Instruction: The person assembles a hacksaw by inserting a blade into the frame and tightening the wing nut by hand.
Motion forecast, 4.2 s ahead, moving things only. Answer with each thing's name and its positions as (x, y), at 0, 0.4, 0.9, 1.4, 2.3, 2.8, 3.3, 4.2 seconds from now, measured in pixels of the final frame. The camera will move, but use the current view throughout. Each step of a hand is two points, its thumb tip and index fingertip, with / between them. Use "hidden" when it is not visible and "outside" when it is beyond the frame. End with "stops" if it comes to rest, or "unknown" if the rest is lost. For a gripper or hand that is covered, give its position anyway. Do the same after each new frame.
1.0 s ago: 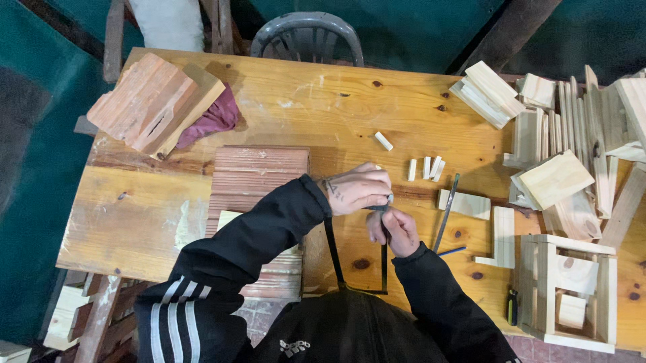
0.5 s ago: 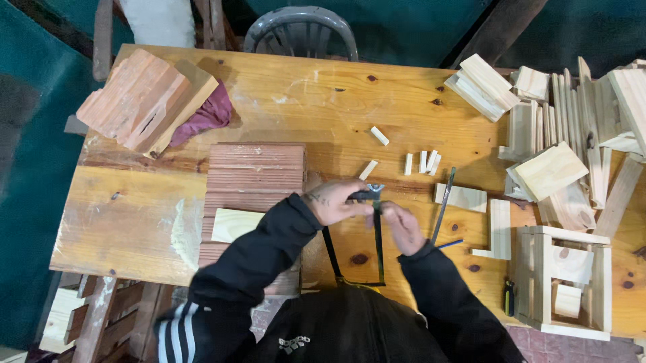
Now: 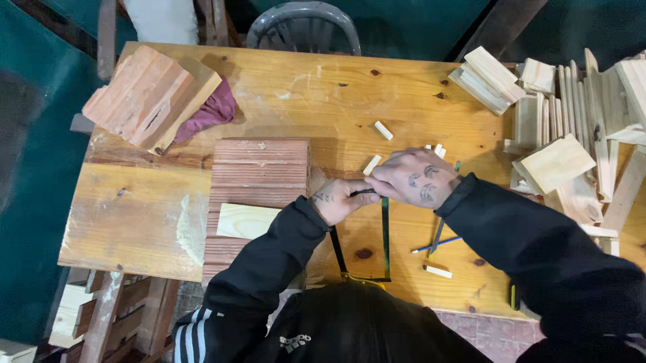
black hacksaw with yellow handle: (361, 242) (360, 241) (366, 242) (364, 247) (363, 243) (368, 251) (370, 248) (380, 234)
left hand: (379, 193)/(381, 193) (385, 195)/(381, 192) (399, 204)/(389, 201) (400, 217)/(406, 223) (400, 215)/(399, 220) (409, 227)/(408, 232) (412, 224)/(404, 233) (355, 198)/(363, 204)
right hand: (372, 178)/(393, 185) (379, 180)/(391, 181) (404, 196)/(399, 184) (398, 206)/(397, 194) (380, 202)/(410, 207) (401, 222)/(411, 206) (381, 208)/(421, 216) (404, 225)/(400, 242)

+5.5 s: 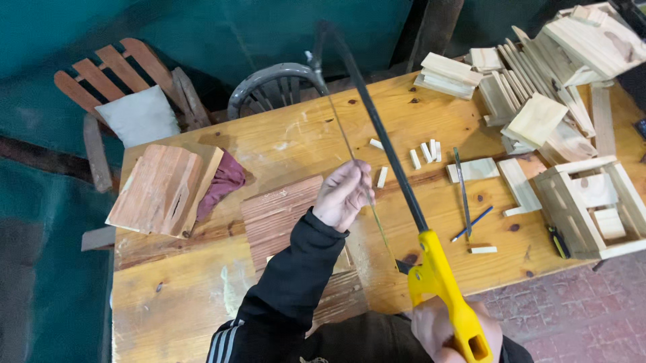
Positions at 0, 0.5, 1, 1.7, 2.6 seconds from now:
black hacksaw with yellow handle: (404, 197) (434, 201) (403, 232) (403, 230) (412, 210)
left hand: (358, 172)/(370, 171) (283, 104)/(297, 83) (292, 92)/(312, 109) (309, 91)/(308, 111) (387, 233)/(388, 232)
right hand: (432, 351)/(446, 354) outside outside outside outside/(459, 359)

